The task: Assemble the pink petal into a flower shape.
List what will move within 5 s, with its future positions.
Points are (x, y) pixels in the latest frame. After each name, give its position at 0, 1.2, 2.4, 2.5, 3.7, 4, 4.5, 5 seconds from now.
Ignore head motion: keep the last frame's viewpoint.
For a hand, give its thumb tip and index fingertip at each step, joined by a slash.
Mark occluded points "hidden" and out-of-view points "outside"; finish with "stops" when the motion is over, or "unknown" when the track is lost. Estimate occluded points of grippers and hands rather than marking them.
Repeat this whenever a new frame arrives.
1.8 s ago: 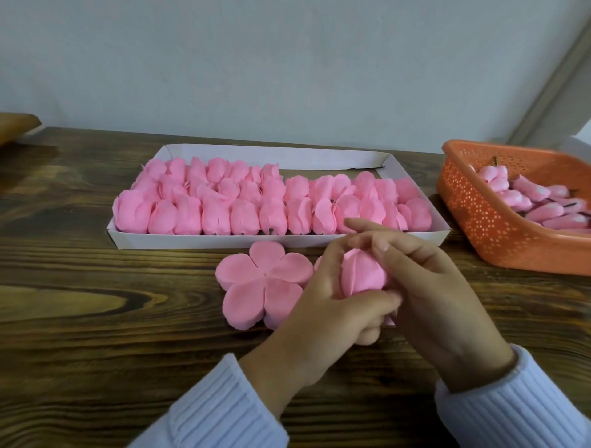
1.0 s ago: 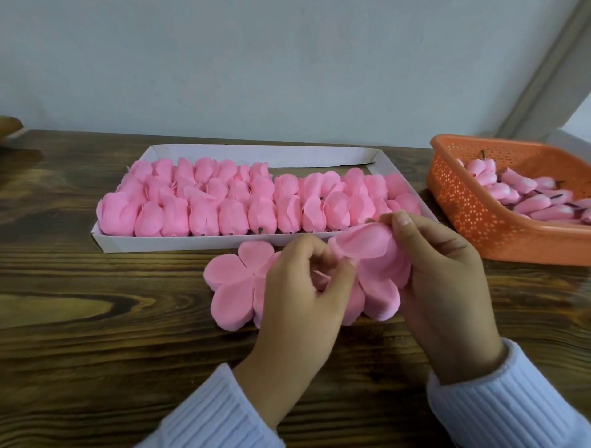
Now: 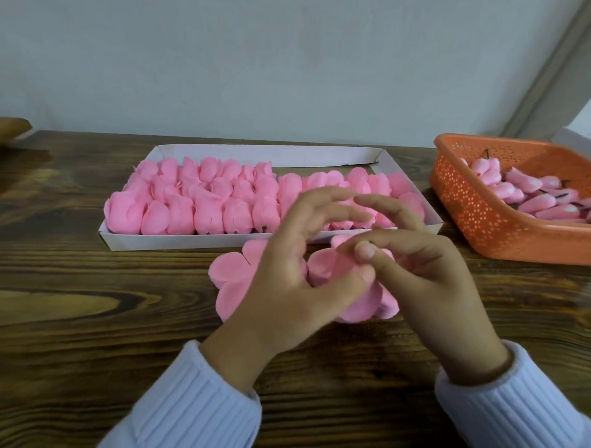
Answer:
pink foam rose bud: (351, 277) (355, 266) (397, 249) (397, 249) (394, 251) (394, 251) (398, 248) (411, 249)
pink five-lobed petal sheet: (248, 274) (248, 274) (248, 274) (248, 274) (261, 276) (262, 273) (323, 231) (353, 257)
left hand: (369, 262)/(361, 190) (386, 267)/(339, 185) (228, 258)/(227, 262) (218, 258)/(222, 253) (221, 254)/(218, 261) (228, 242)/(224, 244) (330, 225)/(308, 200) (341, 246)/(372, 249)
right hand: (351, 250)/(334, 252) (315, 280)/(303, 255) (350, 252)/(357, 249) (351, 253)/(357, 250) (343, 250)/(358, 252) (346, 251)/(358, 252) (361, 243)/(346, 251) (363, 248)/(368, 249)

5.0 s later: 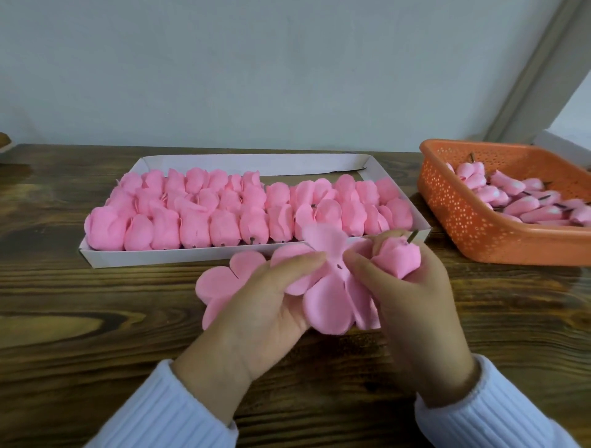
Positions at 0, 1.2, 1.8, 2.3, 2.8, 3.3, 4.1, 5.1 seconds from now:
pink foam rose bud: (398, 258) (357, 287) (338, 302) (350, 319) hidden hidden (316, 283) (324, 308)
pink five-lobed petal sheet: (336, 272) (303, 271) (332, 257) (350, 277) (354, 293) (326, 277) (324, 280) (325, 309)
left hand: (327, 257)/(358, 260) (302, 256)/(285, 265) (319, 251)/(295, 258) (340, 277)/(328, 259) (343, 260)/(359, 250) (305, 232)/(331, 228) (348, 279)/(340, 239) (356, 309)/(355, 219)
right hand: (350, 258)/(356, 259) (309, 306)/(293, 276) (305, 324)/(326, 341) (318, 308)/(335, 314) (325, 330)/(343, 277) (339, 260)/(299, 252) (344, 238)/(280, 250) (313, 292)/(304, 290)

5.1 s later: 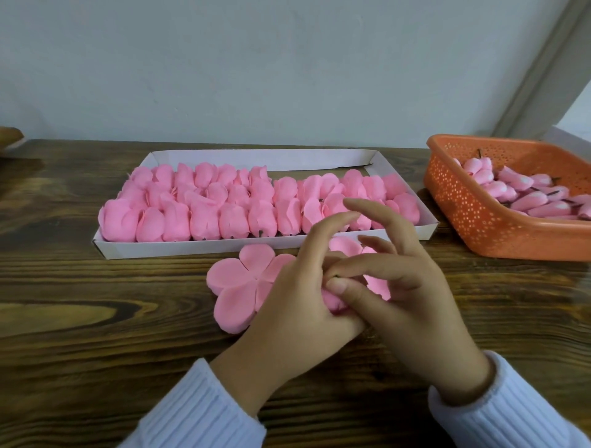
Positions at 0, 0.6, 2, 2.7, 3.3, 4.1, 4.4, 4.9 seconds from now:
pink foam rose bud: (334, 297) (344, 280) (321, 274) (314, 257) (327, 263) (324, 267) (303, 261) (311, 263)
pink five-lobed petal sheet: (334, 299) (346, 285) hidden hidden hidden hidden hidden hidden
left hand: (365, 299)/(365, 211) (375, 294)/(371, 233) (378, 287)/(375, 257) (361, 274)/(351, 254) (366, 287)/(361, 258) (365, 282)/(353, 279) (353, 262)/(358, 262) (368, 278)/(348, 266)
right hand: (324, 281)/(315, 279) (357, 255)/(348, 259) (329, 268)/(292, 254) (355, 257)/(337, 253) (353, 273)/(344, 266) (360, 263)/(348, 252) (344, 255)/(317, 252) (320, 291)/(326, 298)

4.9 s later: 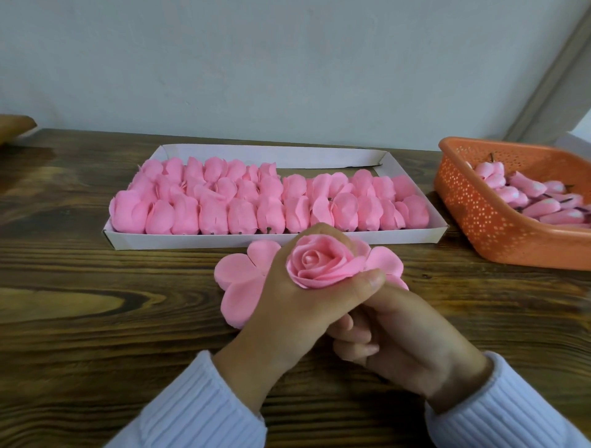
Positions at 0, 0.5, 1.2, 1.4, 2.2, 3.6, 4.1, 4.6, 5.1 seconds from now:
pink foam rose bud: (321, 261) (322, 257) (319, 255) (318, 257) (330, 262) (329, 264) (310, 254) (336, 266) (334, 265)
left hand: (381, 279)/(360, 266) (381, 274)/(349, 261) (361, 259)/(353, 257) (355, 253)/(352, 262) (386, 282)/(377, 266) (392, 286)/(365, 261) (373, 260)/(349, 255) (381, 292)/(372, 250) (379, 298)/(371, 246)
right hand: (330, 290)/(335, 297) (326, 295)/(342, 310) (324, 285)/(339, 306) (323, 271)/(318, 301) (349, 266)/(297, 252) (344, 253)/(292, 244) (377, 260)/(361, 246) (360, 266)/(339, 246) (359, 259)/(350, 245)

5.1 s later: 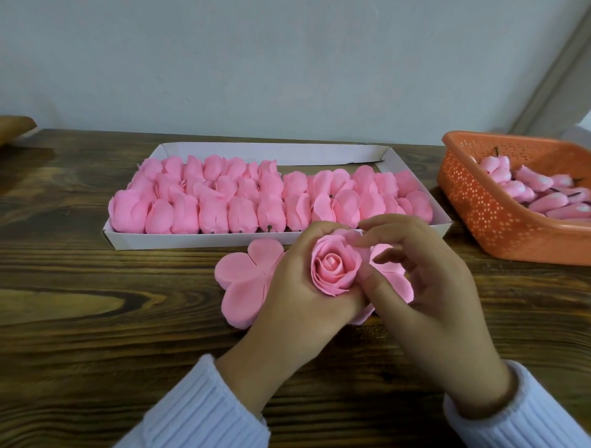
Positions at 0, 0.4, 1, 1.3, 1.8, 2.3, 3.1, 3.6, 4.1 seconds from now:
pink foam rose bud: (336, 263) (341, 268) (336, 261) (337, 263) (338, 265) (341, 269) (318, 258) (306, 252) (309, 254)
left hand: (382, 297)/(374, 244) (384, 294)/(375, 244) (382, 283)/(360, 242) (381, 284)/(366, 246) (378, 282)/(360, 242) (378, 291)/(368, 256) (373, 271)/(364, 245) (360, 261)/(345, 224) (364, 263)/(344, 219)
right hand: (361, 257)/(352, 243) (365, 277)/(347, 259) (370, 276)/(358, 270) (372, 270)/(362, 265) (364, 279)/(346, 269) (363, 277)/(354, 269) (329, 295)/(339, 323) (331, 279)/(322, 319) (321, 282)/(323, 316)

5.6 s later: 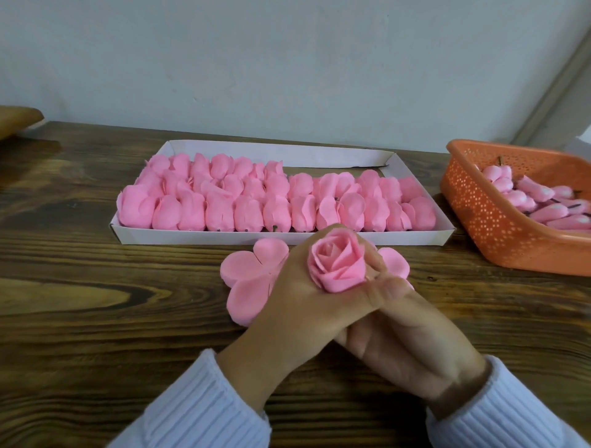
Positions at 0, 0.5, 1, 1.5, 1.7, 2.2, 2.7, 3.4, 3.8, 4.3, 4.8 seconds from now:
pink foam rose bud: (336, 260) (331, 265) (329, 268) (331, 266) (330, 267) (328, 257) (318, 259) (318, 276) (334, 252) (351, 268) (342, 283)
left hand: (400, 285)/(379, 270) (392, 280)/(383, 269) (389, 278)/(393, 264) (385, 269)/(392, 263) (388, 273)/(390, 269) (384, 261)/(392, 247) (366, 255)/(383, 266) (311, 215)/(323, 232) (394, 279)/(392, 254) (407, 311)/(402, 287) (383, 283)/(382, 293)
right hand: (359, 273)/(304, 250) (347, 269)/(304, 252) (338, 278)/(300, 269) (346, 270)/(307, 254) (346, 267)/(307, 261) (341, 263)/(310, 265) (335, 260)/(323, 301) (314, 291)/(316, 271) (352, 255)/(320, 265) (406, 239)/(360, 219) (385, 255)/(350, 230)

